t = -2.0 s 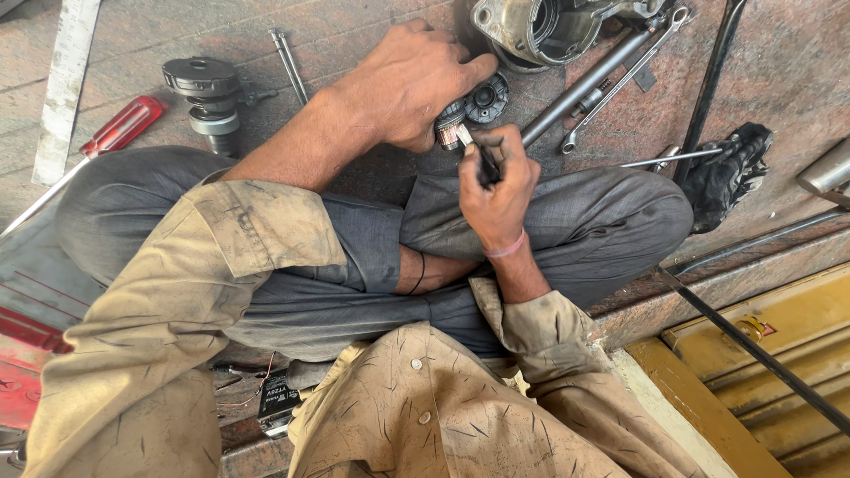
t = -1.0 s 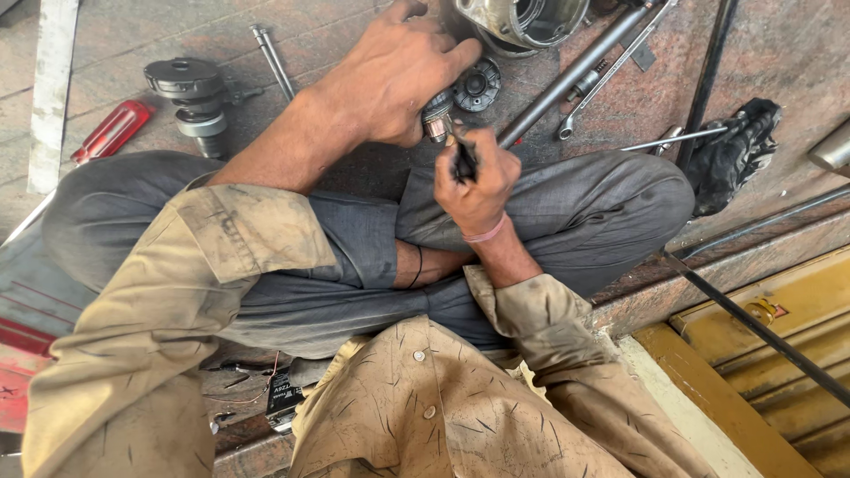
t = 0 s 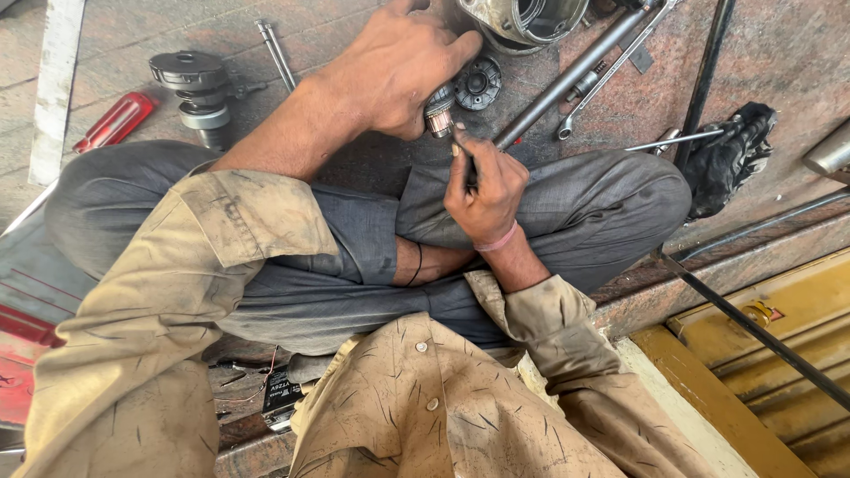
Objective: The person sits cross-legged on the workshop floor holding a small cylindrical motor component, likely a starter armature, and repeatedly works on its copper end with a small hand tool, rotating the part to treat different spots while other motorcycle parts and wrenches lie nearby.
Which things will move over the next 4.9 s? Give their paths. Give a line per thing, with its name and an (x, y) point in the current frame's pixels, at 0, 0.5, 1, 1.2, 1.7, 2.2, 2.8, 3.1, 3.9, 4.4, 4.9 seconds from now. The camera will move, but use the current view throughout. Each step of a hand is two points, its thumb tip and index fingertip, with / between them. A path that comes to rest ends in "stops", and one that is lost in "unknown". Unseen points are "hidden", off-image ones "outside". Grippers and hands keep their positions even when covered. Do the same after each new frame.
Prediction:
small scraper blade with black handle: (462, 154) (457, 145) (456, 149) (461, 155) (460, 153) (439, 172) (469, 139) stops
left hand: (423, 106)/(458, 56) (424, 107)/(457, 58) (429, 109)/(454, 59) (419, 111)/(456, 55) (410, 106)/(457, 49) (425, 110)/(466, 40) (412, 100)/(460, 45) (415, 100)/(458, 47) (420, 102)/(446, 54) (424, 105)/(452, 50) (425, 104)/(453, 50)
right hand: (459, 145)/(458, 129) (457, 144)/(454, 131) (454, 139)/(453, 134) (459, 146)/(458, 141) (458, 146)/(456, 136) (435, 161)/(432, 151) (462, 135)/(467, 132) (460, 135)/(467, 132) (456, 136)/(461, 134) (457, 133)/(460, 132) (456, 128)/(462, 130)

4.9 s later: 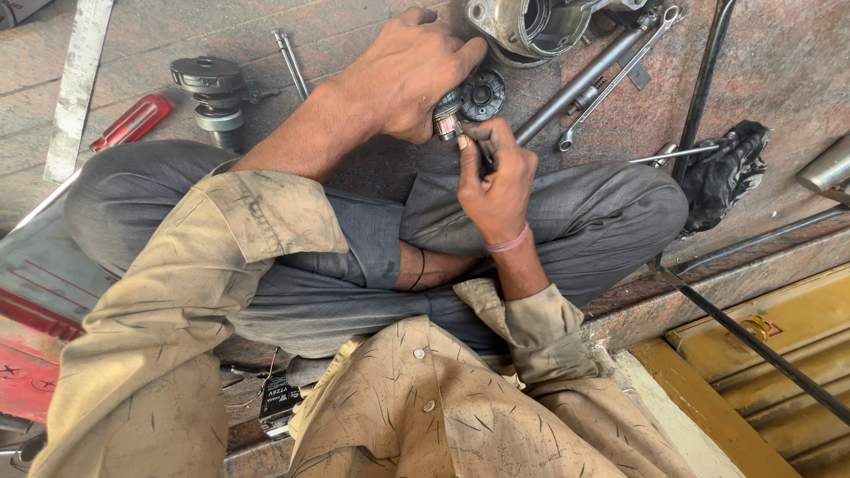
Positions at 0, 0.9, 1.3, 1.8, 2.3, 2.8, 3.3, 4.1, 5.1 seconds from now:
left hand: (434, 111)/(462, 61) (438, 113)/(457, 64) (434, 107)/(455, 63) (428, 109)/(454, 63) (430, 108)/(457, 61) (430, 108)/(463, 58) (429, 106)/(460, 59) (435, 105)/(481, 62) (429, 107)/(471, 62)

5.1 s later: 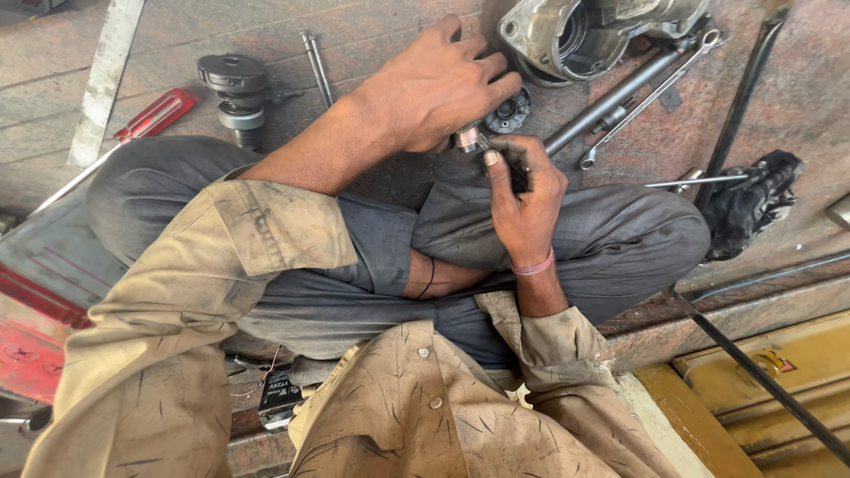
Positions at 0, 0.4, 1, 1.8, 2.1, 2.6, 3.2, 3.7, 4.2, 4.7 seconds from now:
small scraper blade with black handle: (502, 158) (501, 163) (494, 163) (489, 157) (488, 158) (486, 171) stops
right hand: (490, 151)/(496, 142) (486, 153)/(495, 146) (483, 157)/(489, 155) (480, 150)/(485, 150) (478, 146)/(484, 145) (476, 161)/(482, 159) (481, 162)/(485, 156) (479, 152)/(483, 140) (477, 158)/(482, 155) (477, 162)/(481, 158)

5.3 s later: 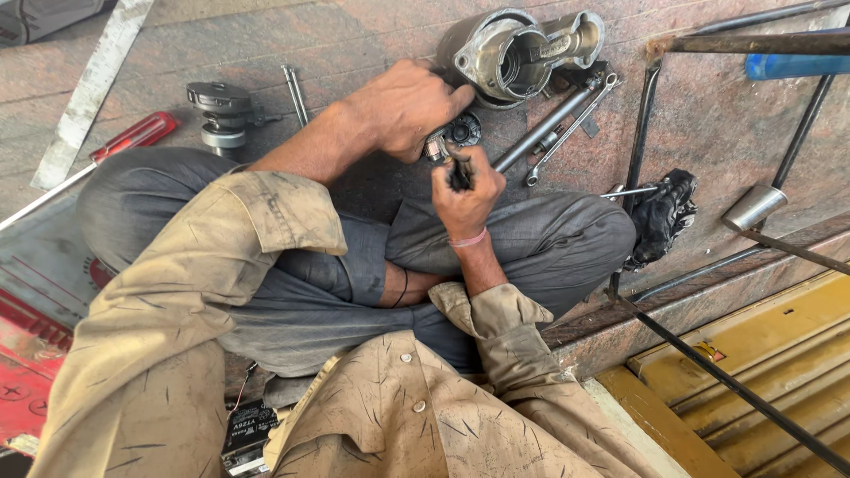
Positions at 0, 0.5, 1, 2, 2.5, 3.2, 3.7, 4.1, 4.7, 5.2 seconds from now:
starter armature with copper end: (436, 142) (436, 142) (438, 141) (435, 143) (435, 143) (437, 140) (438, 140) (439, 142) (447, 164) (447, 181)
small scraper blade with black handle: (456, 167) (452, 177) (450, 175) (452, 180) (449, 172) (457, 181) (475, 158) (485, 172) (502, 234) (509, 287)
left hand: (414, 135)/(452, 95) (413, 138)/(452, 96) (419, 134)/(451, 97) (415, 136)/(448, 97) (418, 139)/(446, 98) (419, 135)/(458, 99) (418, 146)/(463, 98) (413, 142)/(451, 93) (430, 183)/(473, 127) (432, 205)/(477, 148)
right hand: (451, 160)/(454, 157) (447, 167)/(450, 158) (447, 160)/(450, 156) (446, 169)/(451, 163) (446, 167)/(449, 158) (450, 172)/(457, 168) (472, 152)/(474, 141) (482, 168)/(484, 158) (502, 229)/(505, 220) (505, 281)/(503, 275)

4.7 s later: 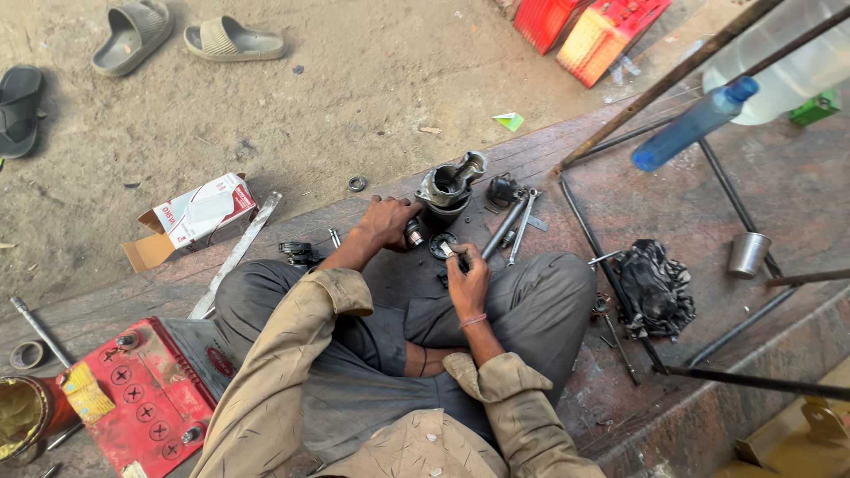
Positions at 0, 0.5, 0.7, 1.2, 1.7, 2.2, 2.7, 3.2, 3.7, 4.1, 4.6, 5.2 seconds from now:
small scraper blade with black handle: (454, 256) (456, 270) (449, 277) (447, 262) (441, 216) (428, 227) (420, 231) (416, 239) stops
left hand: (406, 244)/(421, 209) (406, 250)/(422, 213) (406, 248)/(423, 212) (399, 243)/(415, 210) (400, 248)/(411, 209) (396, 245)/(412, 216) (393, 240)/(409, 223) stops
right hand: (452, 252)/(452, 247) (452, 266)/(449, 262) (447, 276)/(443, 271) (445, 263)/(440, 256) (433, 220)/(428, 207) (425, 229)/(422, 220) (417, 233)/(415, 225) (415, 239)/(411, 230) stops

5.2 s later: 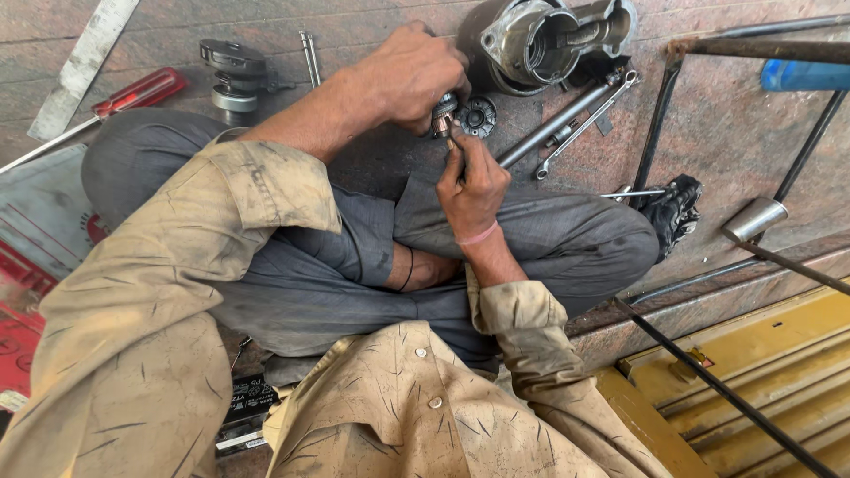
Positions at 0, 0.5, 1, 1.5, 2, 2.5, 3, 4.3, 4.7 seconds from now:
small scraper blade with black handle: (457, 147) (462, 157) (455, 152) (459, 161) (457, 162) (454, 154) (456, 149) (463, 149) (478, 137)
right hand: (456, 141)/(454, 134) (460, 149)/(458, 135) (453, 143)/(452, 130) (455, 153)/(454, 137) (451, 148)/(454, 131) (451, 140)/(451, 129) (451, 139)/(453, 127) (456, 149)/(460, 133) (474, 135)/(479, 129)

